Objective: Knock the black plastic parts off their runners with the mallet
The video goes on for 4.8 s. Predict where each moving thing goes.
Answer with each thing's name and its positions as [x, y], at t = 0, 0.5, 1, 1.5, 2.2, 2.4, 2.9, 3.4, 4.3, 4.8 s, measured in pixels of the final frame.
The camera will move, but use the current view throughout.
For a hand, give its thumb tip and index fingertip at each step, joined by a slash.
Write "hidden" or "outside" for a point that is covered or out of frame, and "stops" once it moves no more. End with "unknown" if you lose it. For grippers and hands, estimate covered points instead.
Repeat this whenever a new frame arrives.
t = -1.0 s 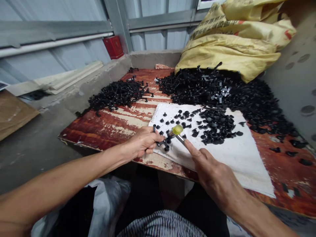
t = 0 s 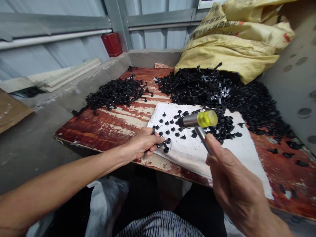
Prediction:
yellow-tipped mallet: [202, 134] [196, 134] [189, 142] [189, 143] [181, 132] [179, 123] [176, 129] [189, 124] [180, 133] [180, 133]
black plastic branched runner: [161, 143] [157, 145] [156, 144] [155, 144] [154, 143] [154, 143] [153, 144] [167, 140] [150, 135] [150, 135]
left hand: [163, 139]/[159, 138] [160, 134]/[156, 138] [161, 134]/[152, 144] [159, 134]/[152, 145] [159, 135]/[151, 142] [159, 136]/[150, 143] [157, 136]/[149, 143] [156, 131]/[152, 141] [153, 130]/[149, 135] [154, 130]/[149, 135]
right hand: [208, 161]/[198, 135] [207, 156]/[195, 138] [205, 158]/[192, 143] [204, 159]/[190, 141] [198, 151]/[184, 131] [191, 145]/[176, 123] [187, 144]/[175, 127] [176, 133]/[183, 139] [178, 143]/[180, 149] [179, 141]/[180, 148]

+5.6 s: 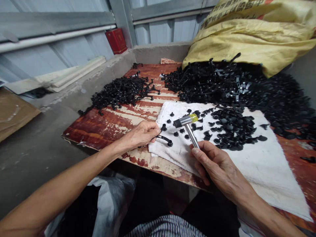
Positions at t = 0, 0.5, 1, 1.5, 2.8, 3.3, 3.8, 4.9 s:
yellow-tipped mallet: [192, 136] [192, 136] [190, 138] [180, 124] hidden hidden [245, 129] [254, 132]
left hand: [160, 131]/[156, 138] [160, 131]/[156, 138] [160, 132]/[154, 138] [159, 133]/[153, 139] [180, 82]/[176, 84] [175, 89]/[179, 89] [179, 93]/[182, 91] [185, 77]/[182, 74]
right hand: [191, 146]/[192, 155] [191, 147]/[193, 155] [192, 149]/[187, 148] [193, 140]/[179, 121] unknown

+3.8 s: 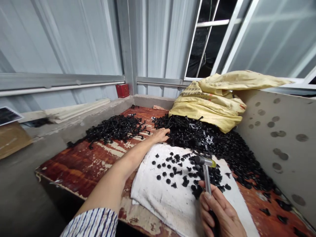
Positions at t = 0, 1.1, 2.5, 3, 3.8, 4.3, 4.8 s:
yellow-tipped mallet: [207, 179] [213, 182] [205, 199] [182, 199] [201, 195] stops
black plastic branched runner: hidden [163, 132] [173, 196] [159, 197] [150, 182] stops
left hand: [166, 137]/[168, 135] [168, 129]/[166, 127] [180, 186]/[171, 188] [169, 186]/[159, 195] [158, 176]/[151, 180] stops
right hand: [202, 189]/[200, 185] [208, 191]/[205, 186] [190, 204]/[191, 206] [170, 208]/[171, 215] [195, 202]/[191, 203] stops

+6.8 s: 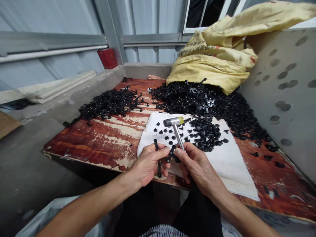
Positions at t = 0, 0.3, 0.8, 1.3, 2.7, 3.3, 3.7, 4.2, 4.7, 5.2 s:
yellow-tipped mallet: [179, 140] [193, 142] [195, 141] [195, 141] [183, 144] [180, 142] [194, 144] stops
black plastic branched runner: [165, 155] [160, 145] [163, 144] [163, 145] [162, 146] [161, 145] [163, 149] [162, 148] stops
left hand: [173, 148]/[165, 150] [165, 141]/[162, 141] [167, 140]/[164, 140] [168, 140]/[165, 140] [167, 140]/[164, 139] [164, 143]/[162, 142] [165, 140]/[166, 145] [165, 138]/[165, 145] stops
right hand: [175, 147]/[178, 153] [189, 149]/[190, 154] [189, 150]/[191, 154] [190, 150]/[191, 154] [205, 167]/[188, 144] [204, 168]/[186, 145] [199, 157]/[194, 142] [199, 157]/[193, 146] stops

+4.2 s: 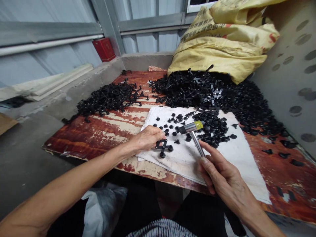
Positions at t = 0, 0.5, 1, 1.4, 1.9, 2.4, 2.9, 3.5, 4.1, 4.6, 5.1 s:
yellow-tipped mallet: [197, 144] [196, 143] [196, 143] [196, 143] [191, 142] [181, 127] [175, 130] [197, 133] [197, 146] [180, 152] [178, 152]
black plastic branched runner: [161, 145] [161, 145] [160, 144] [160, 144] [159, 144] [159, 145] [159, 145] [173, 149] [167, 148] [153, 142] [142, 150]
left hand: [165, 134]/[164, 142] [165, 135]/[163, 142] [164, 134]/[162, 141] [164, 135]/[160, 143] [162, 136]/[155, 140] [162, 135]/[155, 142] [161, 136]/[155, 141] [168, 144]/[162, 145] [176, 139]/[173, 148] [152, 132]/[152, 135] [141, 141]/[144, 141]
right hand: [201, 155]/[196, 142] [201, 155]/[195, 142] [202, 155]/[195, 142] [202, 156]/[196, 143] [198, 157]/[191, 141] [199, 152]/[184, 129] [201, 155]/[184, 132] [187, 145]/[193, 147] [201, 160]/[198, 159] [192, 169]/[183, 163] [201, 175]/[183, 154]

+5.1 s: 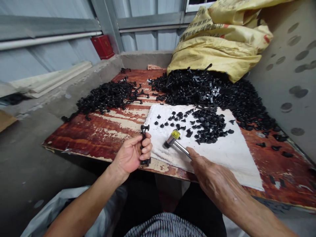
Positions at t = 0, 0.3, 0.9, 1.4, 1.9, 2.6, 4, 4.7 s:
yellow-tipped mallet: [180, 147] [190, 141] [199, 138] [198, 137] [200, 137] [201, 137] [194, 134] [217, 132]
black plastic branched runner: [145, 145] [155, 142] [156, 149] [164, 146] [167, 145] [168, 144] [168, 144] [165, 143]
left hand: [144, 137]/[147, 136] [159, 135]/[157, 136] [167, 142]/[163, 146] [172, 138]/[169, 145] [183, 140]/[175, 144] [182, 140]/[175, 143] [180, 141]/[171, 146] [179, 136]/[173, 138]
right hand: [201, 167]/[184, 148] [204, 159]/[192, 144] [212, 153]/[203, 141] [211, 151]/[201, 142] [213, 151]/[202, 141] [214, 150]/[203, 141] [221, 158]/[201, 134] [220, 148]/[211, 139]

